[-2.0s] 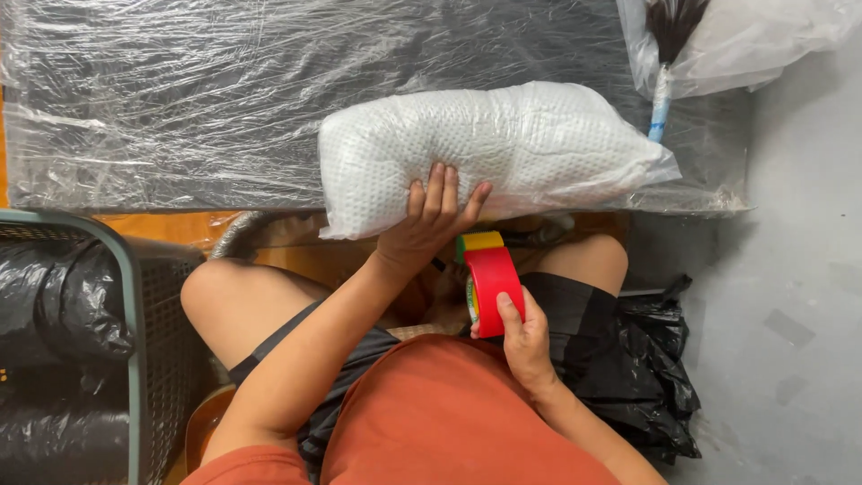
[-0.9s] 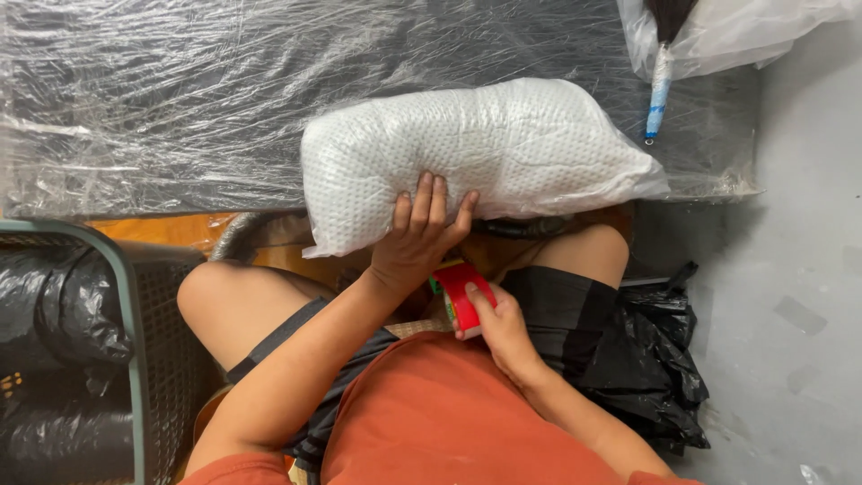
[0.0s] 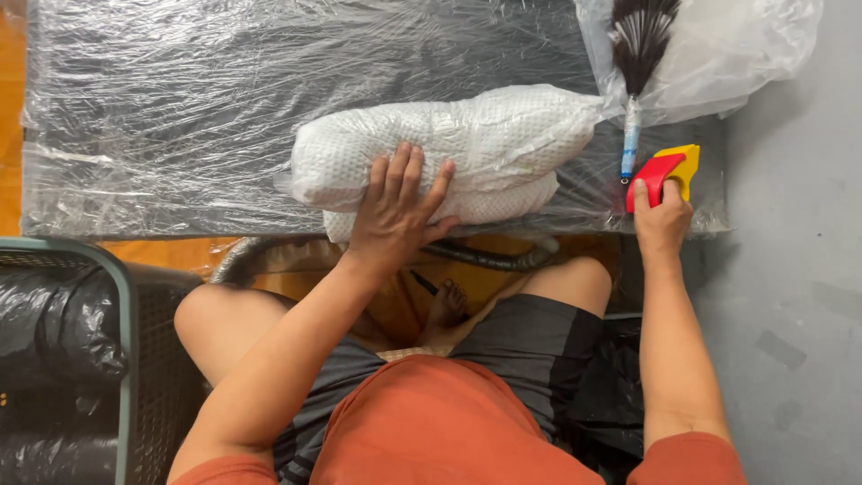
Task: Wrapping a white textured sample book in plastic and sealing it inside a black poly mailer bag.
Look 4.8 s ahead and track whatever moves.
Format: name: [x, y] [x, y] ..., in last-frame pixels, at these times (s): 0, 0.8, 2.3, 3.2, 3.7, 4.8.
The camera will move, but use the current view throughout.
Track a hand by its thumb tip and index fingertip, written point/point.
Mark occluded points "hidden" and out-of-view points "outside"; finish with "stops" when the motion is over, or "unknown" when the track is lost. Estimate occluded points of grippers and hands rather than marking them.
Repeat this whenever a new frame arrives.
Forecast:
white plastic-wrapped textured bundle: [442, 159] [435, 161] [440, 149] [500, 167] [530, 179] [468, 225]
black poly mailer bag: hidden hidden hidden hidden [639, 403] [680, 384]
left hand: [454, 211]/[449, 161] [455, 213]/[442, 167] [510, 154]/[457, 81] [481, 183]/[454, 62] [426, 188]/[418, 60] [445, 174]/[406, 92]
right hand: [637, 181]/[656, 193] [424, 153]/[431, 117] [438, 197]/[488, 132] [494, 243]/[525, 207] [621, 360]/[630, 360] [743, 410]/[748, 404]

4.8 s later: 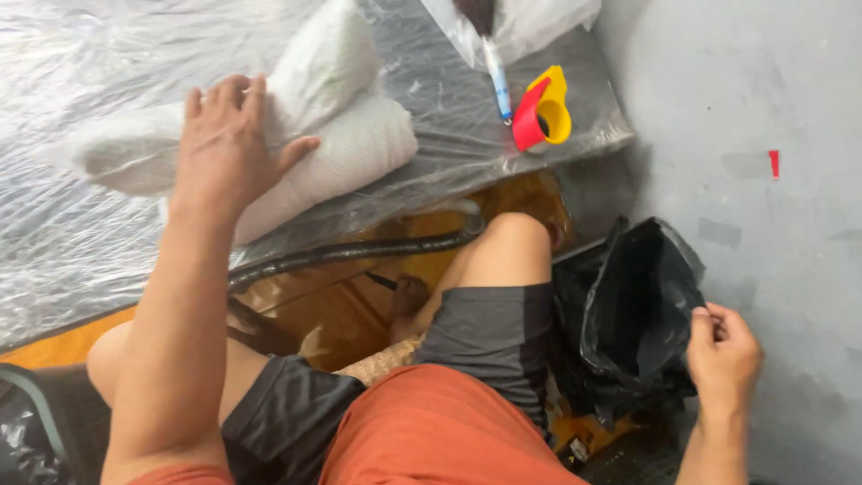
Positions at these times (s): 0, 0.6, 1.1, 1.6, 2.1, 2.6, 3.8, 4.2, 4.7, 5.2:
white plastic-wrapped textured bundle: [276, 141] [200, 129] [200, 129] [200, 129] [300, 108] [307, 119] [310, 173] [317, 160] [333, 141] [328, 127]
black poly mailer bag: [640, 310] [540, 14] outside [194, 67] outside outside [78, 9] outside outside outside
left hand: [317, 140]/[256, 73] [250, 88]/[177, 39] [305, 144]/[172, 2] [70, 72]/[29, 36] outside outside [143, 110]/[124, 98] [154, 102]/[124, 114] [188, 99]/[182, 96] [226, 94]/[103, 9]
right hand: [704, 316]/[708, 310] [521, 111]/[516, 90] [289, 78]/[258, 63] [147, 9]/outside [372, 172]/[306, 74] [363, 176]/[310, 74] [357, 213]/[350, 107] [349, 209]/[352, 95] [345, 177]/[385, 81] [296, 143]/[378, 47]

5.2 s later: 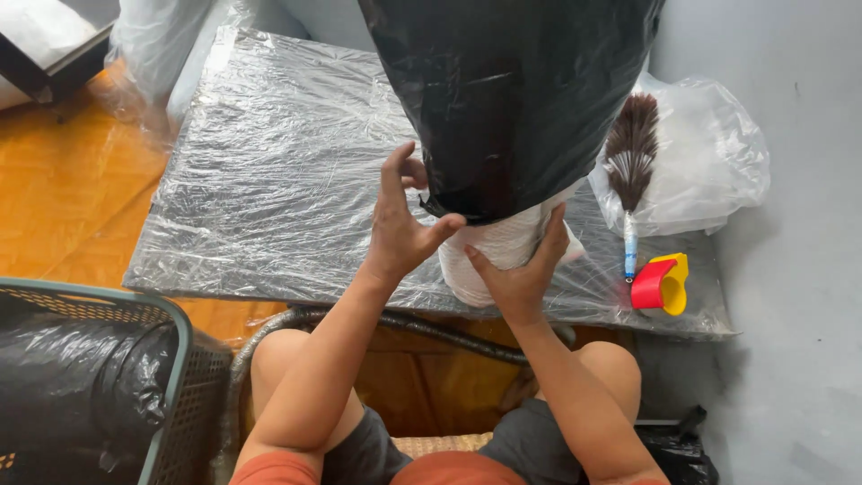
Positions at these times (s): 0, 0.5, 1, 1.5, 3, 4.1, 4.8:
white plastic-wrapped textured bundle: [498, 249] [490, 239] [492, 260] [483, 273] [489, 241] [483, 245] [480, 251]
black poly mailer bag: [509, 94] [531, 76] [561, 101] [533, 130] [474, 153] [477, 159] [474, 167]
left hand: [471, 220]/[409, 143] [492, 230]/[429, 128] [511, 238]/[456, 123] [493, 243]/[445, 156] [436, 204]/[408, 211] [466, 230]/[452, 218] [440, 206]/[409, 210]
right hand: [460, 249]/[558, 206] [586, 221]/[613, 183] [549, 215]/[598, 156] [527, 240]/[555, 191] [565, 206]/[540, 213] [524, 232]/[523, 218] [536, 210]/[520, 215]

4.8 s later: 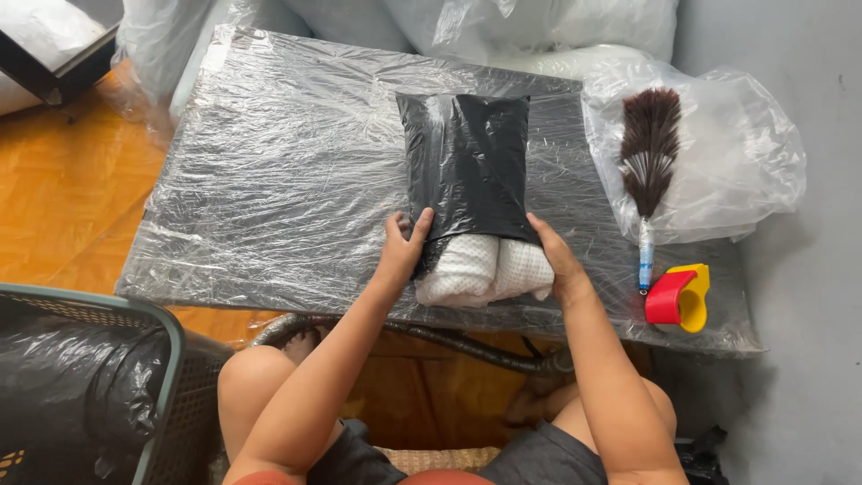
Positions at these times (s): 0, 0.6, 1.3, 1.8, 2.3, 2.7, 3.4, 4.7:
white plastic-wrapped textured bundle: [474, 259] [474, 256] [426, 255] [500, 267] stops
black poly mailer bag: [466, 168] [465, 164] [465, 169] [496, 184] stops
black poly mailer bag: hidden hidden hidden hidden outside outside [583, 368] [622, 463]
left hand: [431, 211]/[401, 214] [410, 199]/[418, 218] [365, 209]/[386, 212] unknown
right hand: [534, 214]/[519, 218] [550, 216]/[507, 224] [501, 254]/[488, 282] [658, 427]/[664, 427] outside outside [516, 452]/[519, 410] [601, 343]/[592, 351]

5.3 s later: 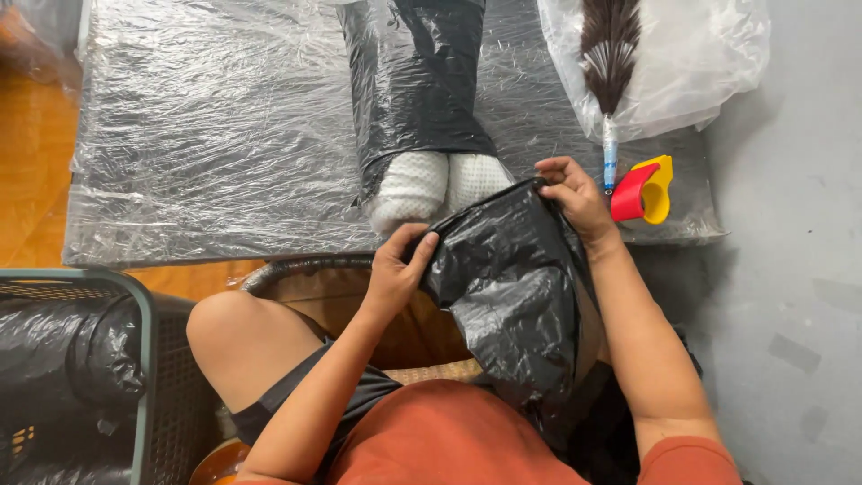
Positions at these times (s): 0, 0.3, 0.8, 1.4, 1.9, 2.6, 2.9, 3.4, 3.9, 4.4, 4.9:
white plastic-wrapped textured bundle: [431, 178] [431, 178] [396, 169] [396, 147] [392, 27] [394, 33] [390, 23] [391, 31] [366, 21] [374, 32] [405, 164]
black poly mailer bag: [418, 78] [418, 78] [406, 81] [403, 65] outside [393, 4] outside [388, 2] outside outside [416, 73]
black poly mailer bag: [509, 290] [477, 268] [449, 265] [447, 243] [478, 127] [497, 141] [495, 137] [488, 160] [490, 123] [466, 156] [423, 248]
left hand: [435, 239]/[437, 233] [389, 203]/[390, 204] [355, 203]/[351, 228] [348, 200]/[356, 213] [338, 109]/[351, 131] [349, 120]/[360, 142] [343, 115]/[355, 136] [342, 122]/[355, 136] [348, 126]/[361, 139] [330, 126]/[337, 132] [338, 179]/[332, 186]
right hand: [545, 193]/[540, 164] [506, 161]/[508, 136] [490, 159]/[486, 171] [493, 166]/[484, 168] [503, 173]/[493, 174] [522, 193]/[513, 194] [521, 201]/[513, 203] [527, 205]/[519, 207] [527, 204]/[520, 205] [475, 145]/[470, 146] [501, 145]/[503, 147]

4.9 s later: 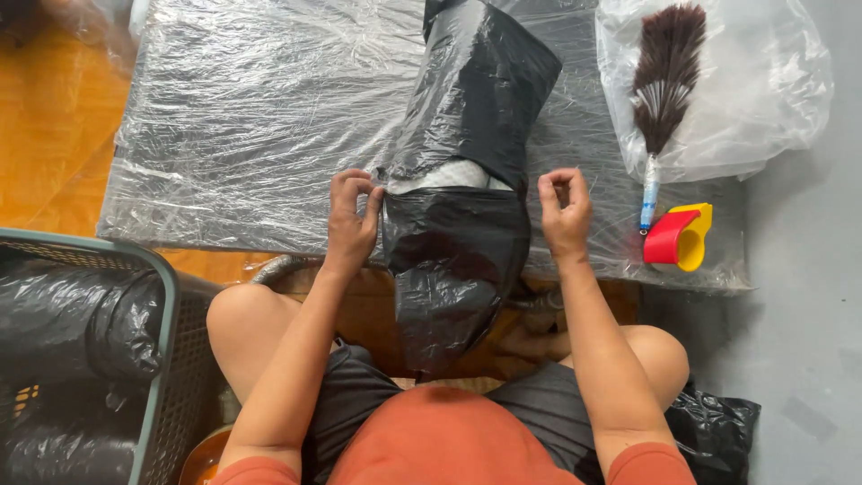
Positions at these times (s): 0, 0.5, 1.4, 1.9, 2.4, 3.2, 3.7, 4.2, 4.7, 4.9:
black poly mailer bag: [474, 94] [474, 94] [481, 79] [471, 87] hidden hidden hidden [478, 144] [479, 160] [483, 163]
black poly mailer bag: [454, 269] [465, 284] [481, 251] [468, 258] [543, 75] [531, 62] [538, 94] [469, 332] [462, 340] [464, 346]
left hand: [381, 188]/[374, 194] [408, 209]/[402, 207] [413, 169]/[411, 167] [393, 179]/[398, 198] [390, 120]/[415, 131] [416, 129]/[416, 144] [409, 160]/[407, 163] [389, 225]/[389, 221] [391, 235]/[396, 227] [401, 243]/[406, 235]
right hand: [545, 179]/[546, 180] [491, 220]/[500, 207] [503, 149]/[518, 149] [545, 190]/[530, 195] [597, 116]/[584, 117] [559, 149]/[548, 154] [537, 172]/[529, 170] [552, 248]/[534, 224] [540, 261]/[535, 253] [522, 265]/[519, 250]

